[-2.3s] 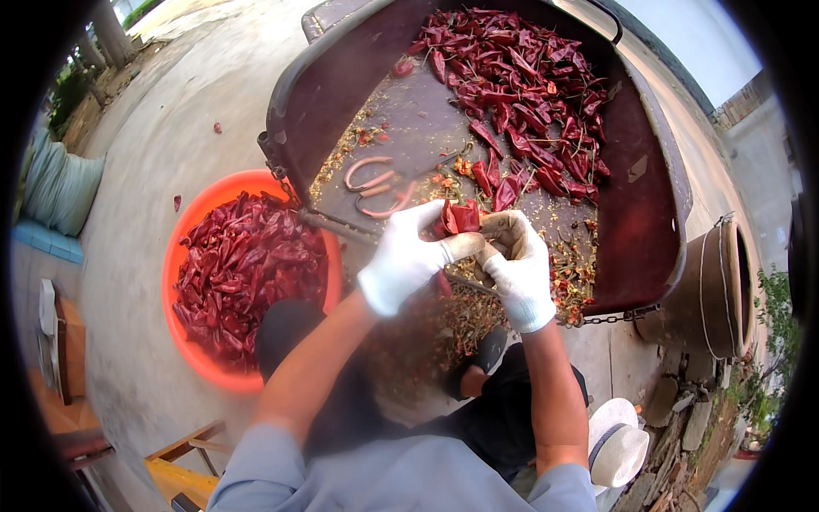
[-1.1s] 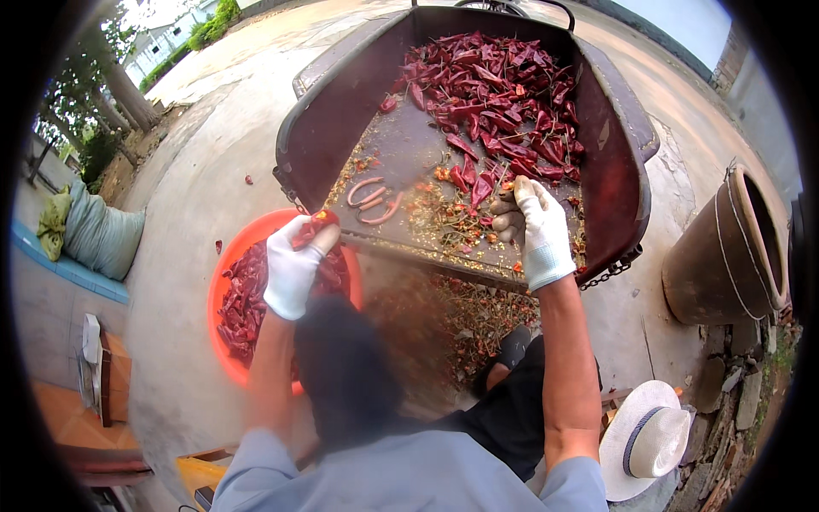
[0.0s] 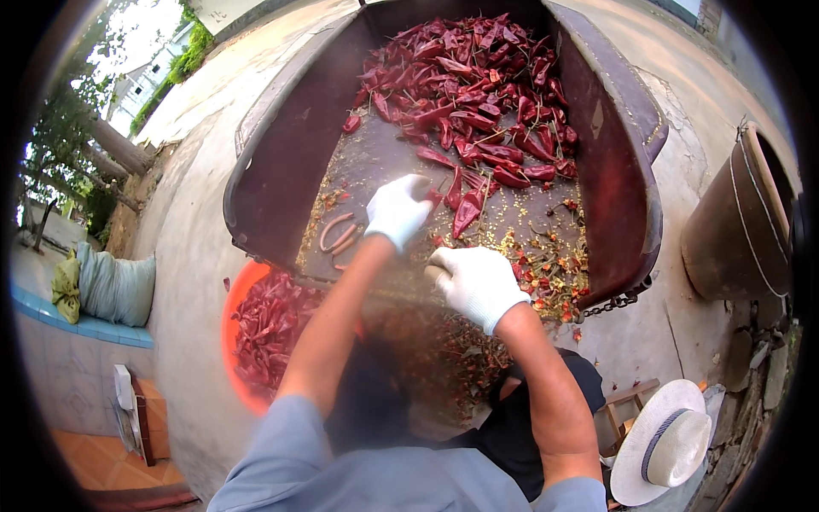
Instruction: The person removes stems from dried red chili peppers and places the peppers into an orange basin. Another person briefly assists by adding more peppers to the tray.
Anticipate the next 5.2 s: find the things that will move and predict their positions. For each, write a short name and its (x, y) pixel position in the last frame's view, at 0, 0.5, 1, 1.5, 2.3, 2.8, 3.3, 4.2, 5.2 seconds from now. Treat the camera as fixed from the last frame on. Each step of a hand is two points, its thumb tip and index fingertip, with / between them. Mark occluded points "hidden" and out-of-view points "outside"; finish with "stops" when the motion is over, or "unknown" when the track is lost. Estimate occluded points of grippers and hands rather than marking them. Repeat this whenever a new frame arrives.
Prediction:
bunch of dried red chili peppers: hidden (444, 222) (439, 249) (498, 232) (492, 224) (502, 223) (470, 217) (506, 226) (485, 228)
left hand: (428, 200)/(421, 182) (435, 238)/(432, 212) (427, 237)/(430, 236) (438, 194)/(429, 189) (448, 216)/(462, 199) (441, 191)/(445, 185) (457, 222)/(459, 205) (464, 201)/(452, 201) (461, 243)/(463, 225)
right hand: (431, 270)/(440, 267) (437, 231)/(445, 213) (434, 258)/(437, 239) (479, 223)/(480, 222) (475, 221)/(478, 201) (480, 220)/(484, 197) (466, 227)/(471, 209) (515, 189)/(510, 207) (465, 230)/(473, 222)

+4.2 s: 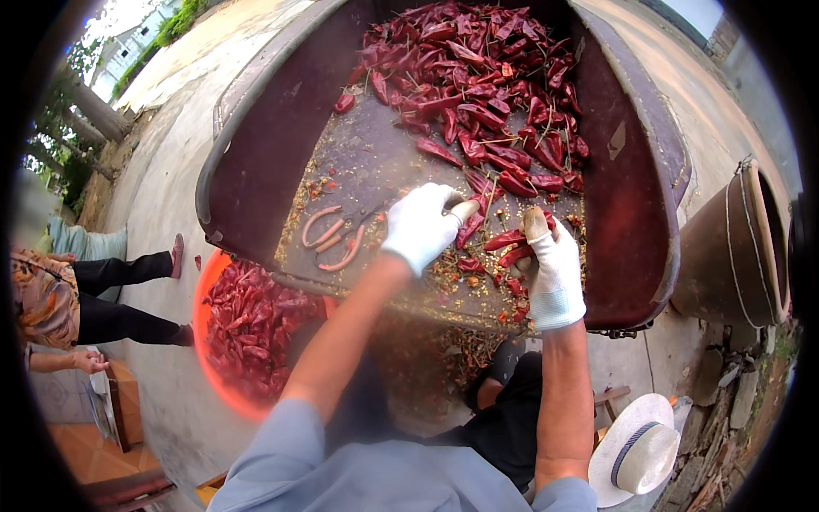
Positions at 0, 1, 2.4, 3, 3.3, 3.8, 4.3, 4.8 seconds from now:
bunch of dried red chili peppers: (514, 244) (490, 242) (428, 317) (443, 279) (499, 234) (504, 235) (498, 237) (479, 268)
long thin dried red chili pepper: (439, 152) (439, 152) (439, 152) (439, 152) (439, 152) (439, 152) (460, 153) (502, 245)
left hand: (465, 205)/(450, 202) (463, 257)/(466, 237) (361, 157)/(381, 174) (469, 189)/(467, 175) (458, 226)/(460, 204) (418, 165)/(425, 148) (441, 174)/(435, 165) (456, 266)/(460, 242)
right hand: (531, 208)/(519, 224) (469, 243)/(476, 232) (411, 333)/(413, 322) (428, 289)/(429, 269) (471, 231)/(475, 225) (484, 228)/(482, 229) (481, 239)/(487, 204) (477, 270)/(473, 243)

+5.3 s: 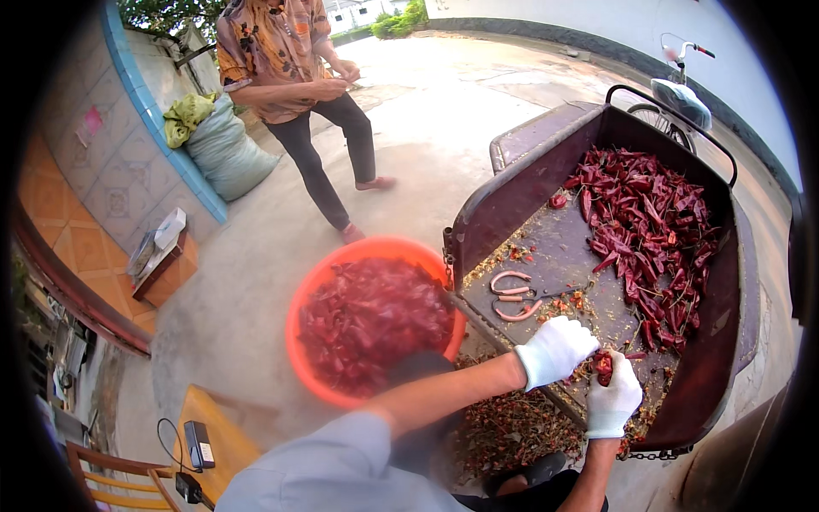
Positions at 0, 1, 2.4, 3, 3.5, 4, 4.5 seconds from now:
bunch of dried red chili peppers: (603, 367) (621, 373) (615, 368) (617, 372) (617, 395) (611, 397) (640, 382)
left hand: (585, 356)/(591, 348) (607, 310)/(610, 302) (604, 359)/(605, 353) (613, 347)/(614, 346) (594, 275)/(605, 285) (642, 325)/(653, 317) (632, 314)/(631, 305)
right hand: (601, 369)/(608, 353) (615, 358)/(597, 363) (590, 369)/(616, 351) (597, 371)/(603, 365) (595, 396)/(595, 392) (593, 405)/(594, 391) (627, 375)/(633, 364)

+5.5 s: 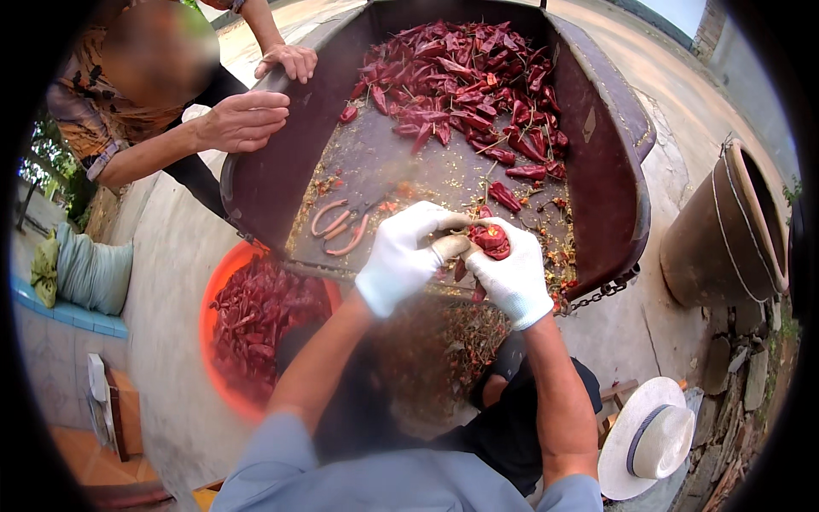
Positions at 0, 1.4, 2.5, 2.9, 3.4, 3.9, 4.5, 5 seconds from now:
bunch of dried red chili peppers: (488, 241) (511, 236) (473, 248) (469, 249) (452, 289) (428, 320) (440, 303) (483, 267)
left hand: (460, 243)/(467, 224) (445, 216)/(440, 208) (440, 234)/(442, 220) (422, 213)/(438, 221) (427, 240)/(436, 241) (429, 215)/(431, 241) (476, 205)/(469, 199) (397, 236)/(400, 233)
right hand: (463, 249)/(465, 235) (491, 232)/(487, 225) (451, 250)/(456, 222) (438, 252)/(449, 231) (445, 268)/(428, 254) (423, 339)/(429, 328) (429, 325)/(436, 315) (459, 261)/(458, 242)

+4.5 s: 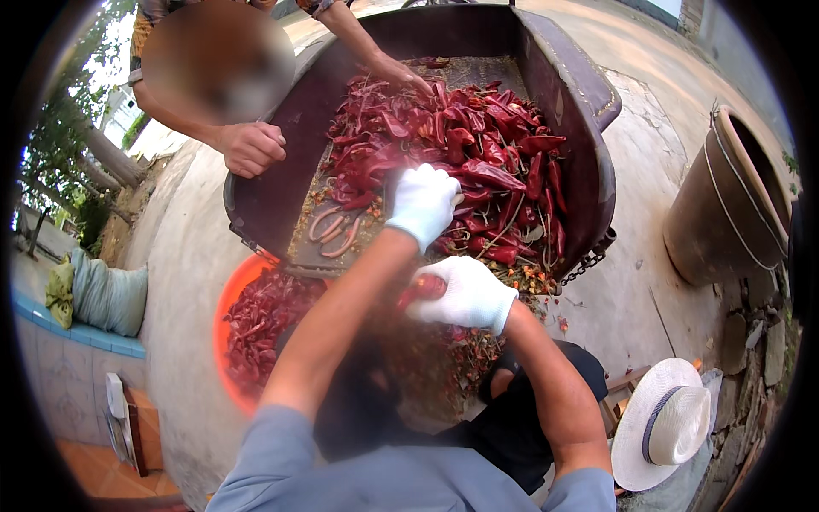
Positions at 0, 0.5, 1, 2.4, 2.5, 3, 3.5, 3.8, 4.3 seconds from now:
bunch of dried red chili peppers: (424, 289) (460, 252) (423, 304) (428, 306) (422, 304) (423, 303) (402, 312) (349, 324) (245, 340)
left hand: (458, 199)/(451, 194) (381, 232)/(386, 230) (400, 324)/(394, 309) (401, 323)/(375, 270) (431, 344)/(396, 272) (430, 334)/(406, 276) (426, 328)/(405, 275) (380, 348)/(358, 291) (264, 349)/(247, 303)
right hand: (412, 310)/(422, 302) (435, 246)/(437, 232) (392, 313)/(408, 276) (412, 300)/(412, 278) (409, 300)/(411, 279) (395, 311)/(400, 310) (393, 343)/(391, 306) (344, 353)/(355, 309) (266, 367)/(249, 315)

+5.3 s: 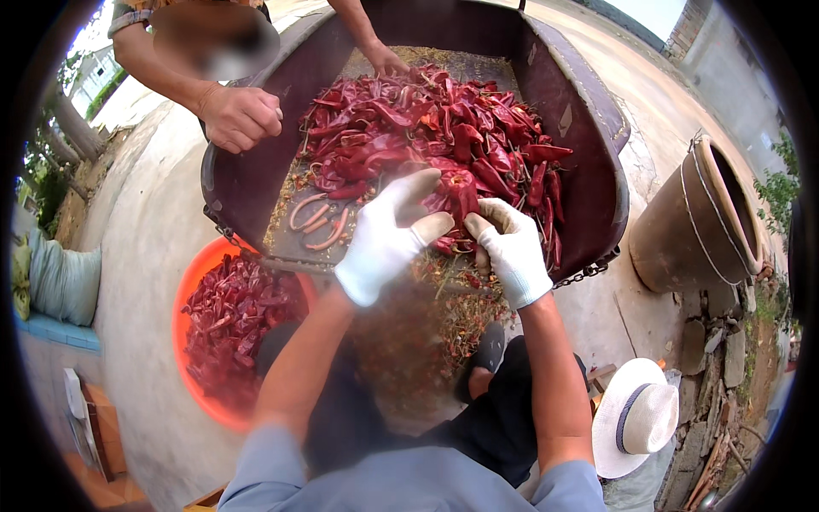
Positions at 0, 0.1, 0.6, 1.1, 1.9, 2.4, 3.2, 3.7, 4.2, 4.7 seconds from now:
bunch of dried red chili peppers: (457, 195) (435, 206) (372, 248) hidden hidden (405, 259) (373, 261) (384, 264) (386, 261) (409, 233)
left hand: (446, 216)/(433, 174) (448, 219)/(443, 188) (382, 212)/(389, 202) (404, 207)/(407, 205) (411, 253)/(410, 241) (417, 255)/(416, 249) (383, 211)/(389, 228) (400, 221)/(399, 231) (403, 221)/(405, 225) (428, 239)/(421, 212)
right hand: (468, 221)/(467, 209) (445, 242)/(444, 229) (502, 186)/(511, 172) (500, 186)/(505, 181) (425, 243)/(434, 242) (517, 190)/(504, 189) (483, 203)/(492, 201) (480, 211)/(475, 200) (497, 196)/(507, 189) (433, 237)/(437, 217)

